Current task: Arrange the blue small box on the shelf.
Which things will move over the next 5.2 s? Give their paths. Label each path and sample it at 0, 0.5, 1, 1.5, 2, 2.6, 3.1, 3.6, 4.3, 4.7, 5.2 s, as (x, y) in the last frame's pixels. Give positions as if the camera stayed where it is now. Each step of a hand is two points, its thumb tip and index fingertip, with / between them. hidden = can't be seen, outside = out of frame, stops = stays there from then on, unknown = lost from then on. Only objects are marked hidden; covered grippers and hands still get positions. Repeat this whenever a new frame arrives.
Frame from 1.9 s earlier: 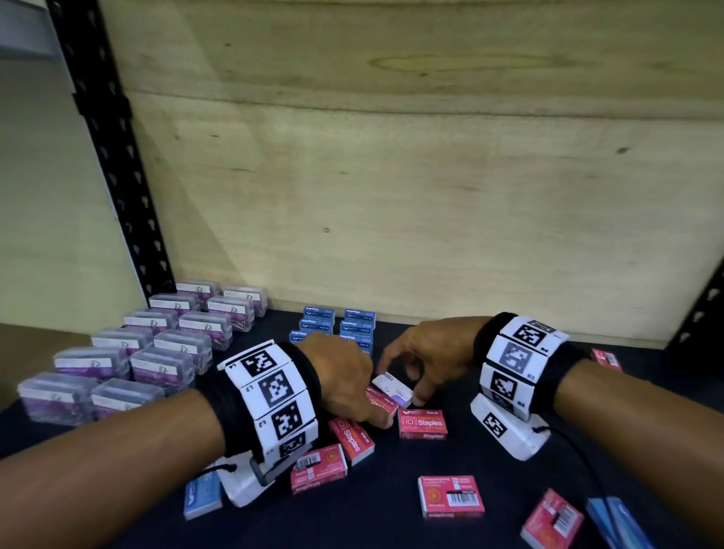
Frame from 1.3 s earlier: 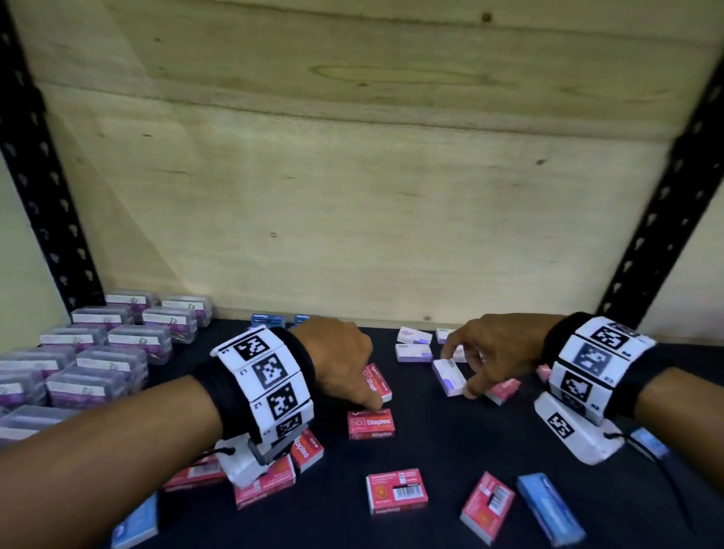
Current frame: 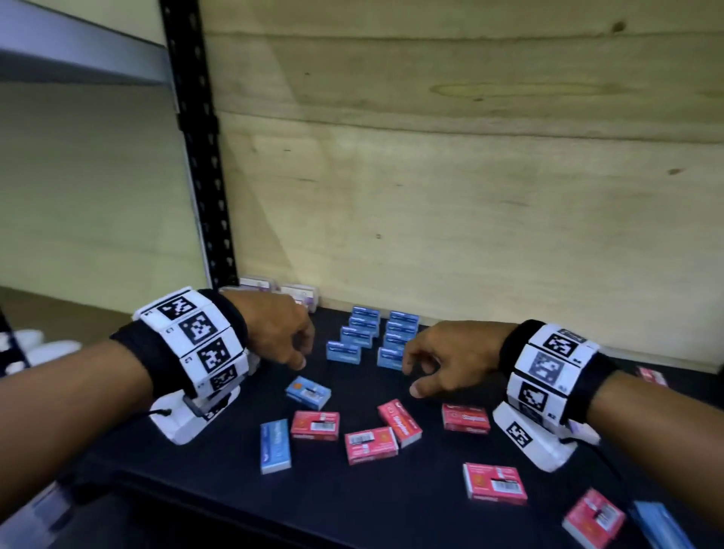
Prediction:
blue staples box: (275, 445) (275, 445) (269, 435) (272, 417) (323, 373) (329, 373) (335, 373) stops
blue staples box: (308, 393) (308, 393) (321, 389) (351, 376) (399, 376) (395, 377) (390, 377) (388, 375) stops
left hand: (310, 362)/(309, 353) (269, 456)/(265, 411) (260, 471)/(278, 415) (267, 429)/(286, 394) (316, 377)/(329, 362) (321, 376)/(320, 365) (329, 373)/(325, 362) (336, 368)/(336, 354) (324, 367)/(319, 333) (492, 401)/(472, 376) (657, 519)/(699, 518)
right hand: (406, 392)/(405, 372) (327, 403)/(281, 379) (328, 409)/(295, 378) (342, 397)/(335, 382) (410, 383)/(378, 379) (404, 385)/(385, 364) (393, 383)/(400, 370) (390, 378)/(399, 364) (418, 378)/(422, 347) (601, 421)/(601, 403) outside

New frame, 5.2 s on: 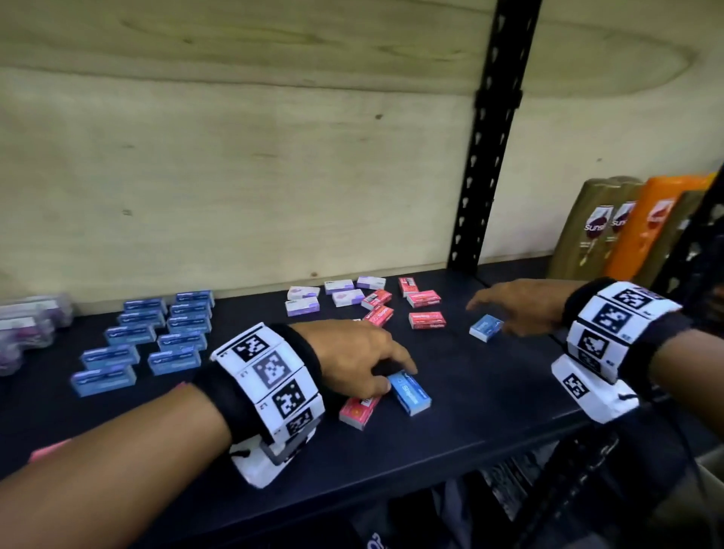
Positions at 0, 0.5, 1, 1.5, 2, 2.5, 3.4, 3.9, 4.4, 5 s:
blue staples box: (409, 392) (415, 389) (412, 387) (412, 380) (354, 335) (115, 347) (89, 402) stops
blue staples box: (486, 327) (481, 333) (481, 330) (438, 332) (413, 306) (234, 313) (171, 373) (172, 376) stops
left hand: (395, 381)/(421, 367) (409, 393)/(418, 375) (410, 394)/(406, 370) (410, 383)/(405, 364) (349, 343)/(342, 329) (102, 357)/(94, 338) (61, 411)/(70, 395) (59, 412)/(61, 402) (64, 409)/(64, 402) (61, 406)/(48, 386)
right hand: (507, 327)/(470, 308) (486, 339)/(480, 329) (486, 338)/(483, 326) (438, 344)/(441, 334) (411, 317)/(414, 310) (229, 321)/(232, 314) (168, 376)/(165, 364) (168, 380)/(163, 367) (170, 375)/(157, 367) (154, 371)/(157, 360)

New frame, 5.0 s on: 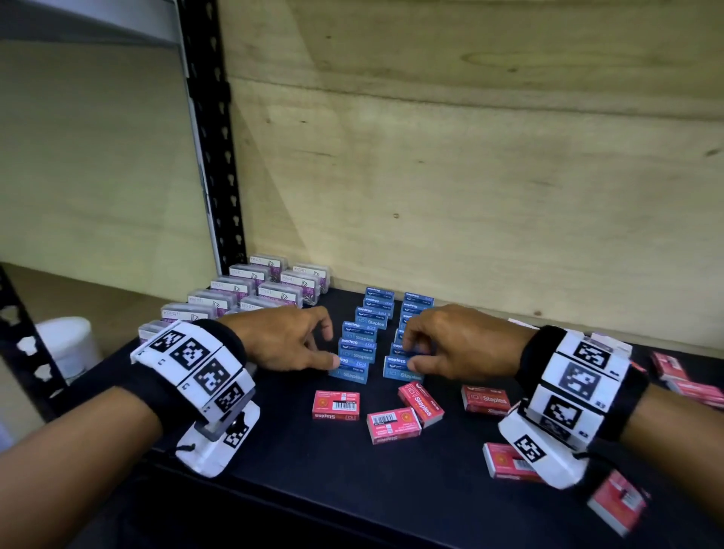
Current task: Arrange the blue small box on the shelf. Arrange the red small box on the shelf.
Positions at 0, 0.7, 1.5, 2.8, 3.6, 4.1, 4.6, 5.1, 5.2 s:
red staples box: (336, 405) (337, 405) (413, 365) (455, 310) (474, 312) hidden hidden hidden hidden
red staples box: (421, 403) (420, 403) (500, 371) (491, 307) (515, 315) (528, 317) stops
white and purple small box: (524, 345) (524, 345) (524, 345) (524, 345) (524, 345) (524, 345) (524, 345) (547, 332) (577, 336)
white and purple small box: (542, 328) (542, 328) (542, 328) (542, 328) (542, 328) (542, 328) (552, 333) (598, 319) (638, 319)
left hand: (343, 365)/(333, 343) (334, 426)/(342, 394) (415, 348)/(397, 367) (459, 299)/(453, 300) (478, 304)/(468, 304) (527, 339)/(506, 320) (521, 348)/(508, 331) (544, 336)/(526, 317) (574, 341)/(556, 323)
right hand: (405, 364)/(405, 353) (432, 416)/(394, 378) (513, 402)/(484, 351) (496, 309)/(485, 300) (520, 317)/(510, 309) (555, 347)/(537, 320) (554, 357)/(533, 322) (593, 335)/(590, 310) (630, 339)/(628, 312)

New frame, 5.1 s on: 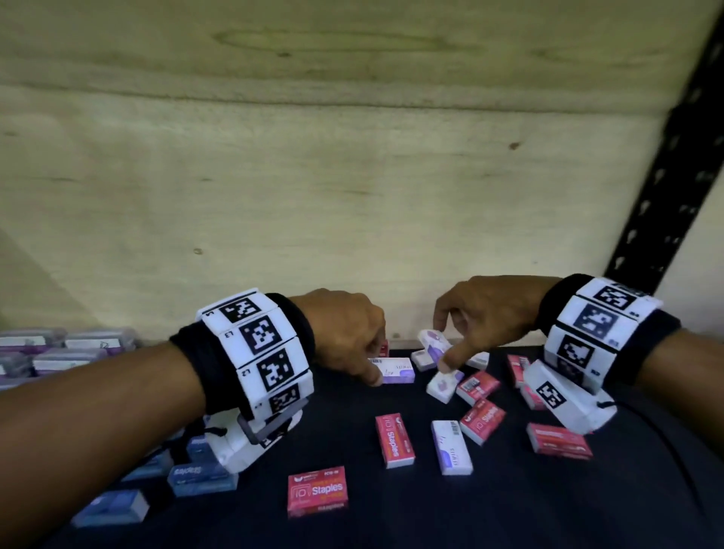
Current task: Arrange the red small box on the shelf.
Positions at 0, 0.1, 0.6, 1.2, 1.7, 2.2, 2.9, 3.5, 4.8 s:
white and purple small box: (393, 370) (424, 369) (536, 347) (560, 353) stops
white and purple small box: (437, 349) (479, 342) (602, 368) (608, 379) (605, 387) stops
white and purple small box: (445, 385) (445, 385) (445, 385) (445, 385) (445, 385) (447, 381) (501, 377) (665, 514) (664, 524)
white and purple small box: (477, 359) (477, 359) (477, 359) (477, 359) (477, 359) (473, 355) (534, 338) (638, 427) hidden
left hand: (388, 378)/(370, 355) (419, 378)/(402, 356) (532, 356)/(503, 335) (553, 358)/(529, 341) (466, 335)/(445, 325) (462, 398)/(419, 373) (511, 398)/(477, 370) (674, 544)/(615, 495) (476, 449)/(440, 408)
right hand: (437, 366)/(439, 329) (473, 364)/(473, 325) (597, 396)/(611, 369) (600, 406)/(632, 384) (552, 352)/(544, 335) (481, 364)/(496, 354) (544, 349)/(546, 336) (661, 440)/(650, 418) (444, 366)/(434, 351)

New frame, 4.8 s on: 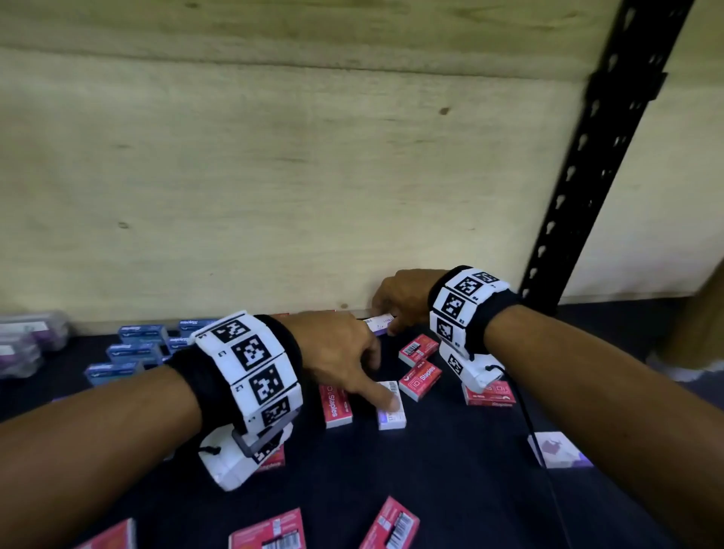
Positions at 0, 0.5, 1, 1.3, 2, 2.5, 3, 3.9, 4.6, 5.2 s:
white and purple small box: (390, 405) (412, 386) (540, 393) (558, 410) (556, 420) (556, 420) (556, 420) (556, 420) (556, 420) hidden
red staples box: (417, 350) (417, 350) (417, 350) (417, 350) (417, 350) (424, 346) (406, 349) (384, 343) (384, 328) (293, 330)
red staples box: (464, 332) (464, 332) (464, 332) (464, 332) (464, 332) (457, 326) (458, 326) (452, 329) (441, 318) (380, 323)
white and purple small box: (380, 325) (451, 314) (605, 386) (613, 422) hidden hidden (609, 420) (609, 420) (609, 420) hidden
left hand: (404, 403)/(378, 370) (411, 406)/(405, 366) (542, 415)/(517, 381) (555, 432)/(522, 396) (423, 364)/(401, 343) (427, 356)/(399, 343) (408, 366)/(395, 351) (386, 334)/(378, 337) (379, 335)/(409, 325) (286, 329)/(296, 318)
right hand: (389, 332)/(380, 319) (461, 325)/(451, 306) (630, 400)/(634, 391) (629, 437)/(638, 427) (507, 342)/(499, 334) (449, 345)/(485, 328) (446, 345)/(468, 327) (473, 329)/(461, 331) (442, 328)/(437, 309) (385, 334)/(379, 320)

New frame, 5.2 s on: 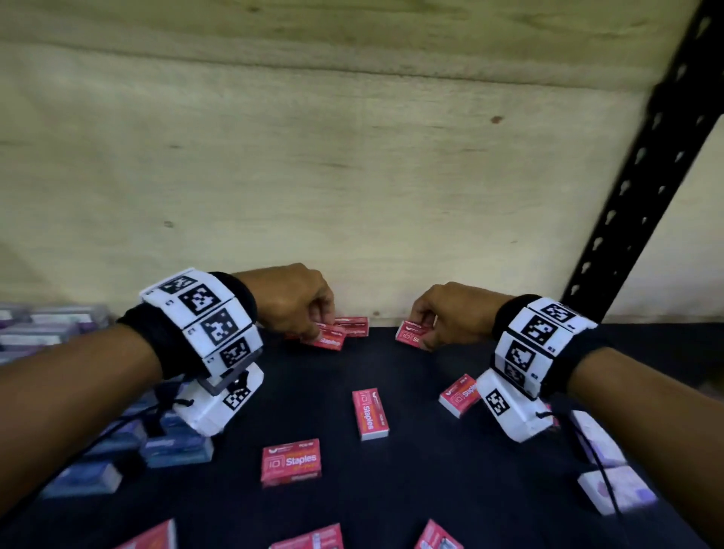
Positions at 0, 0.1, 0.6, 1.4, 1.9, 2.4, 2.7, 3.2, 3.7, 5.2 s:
red staples box: (370, 413) (370, 413) (370, 413) (370, 413) (370, 413) (367, 415) (369, 409) (375, 412) (367, 369) (361, 365)
red staples box: (291, 462) (291, 462) (291, 462) (291, 462) (291, 462) (291, 464) (291, 463) (290, 452) (305, 385) (312, 370)
red staples box: (327, 336) (298, 340) (310, 352) (318, 346) (308, 357) stops
red staples box: (414, 334) (388, 338) (354, 343) stops
left hand: (321, 335)/(330, 325) (296, 341)/(301, 329) (309, 349)/(310, 335) (306, 349)/(299, 331) (299, 364)/(283, 345) (303, 467)/(272, 463) (302, 476)/(279, 461) (295, 464)/(285, 439) (301, 385)/(305, 362) (308, 381)/(304, 344)
right hand: (419, 346)/(412, 330) (395, 349)/(391, 336) (357, 346)/(362, 333) (362, 355)/(366, 333) (372, 381)/(391, 368) (349, 427)/(395, 416) (368, 429)/(364, 399) (385, 417)/(373, 407) (375, 369)/(374, 359) (368, 377)/(369, 336)

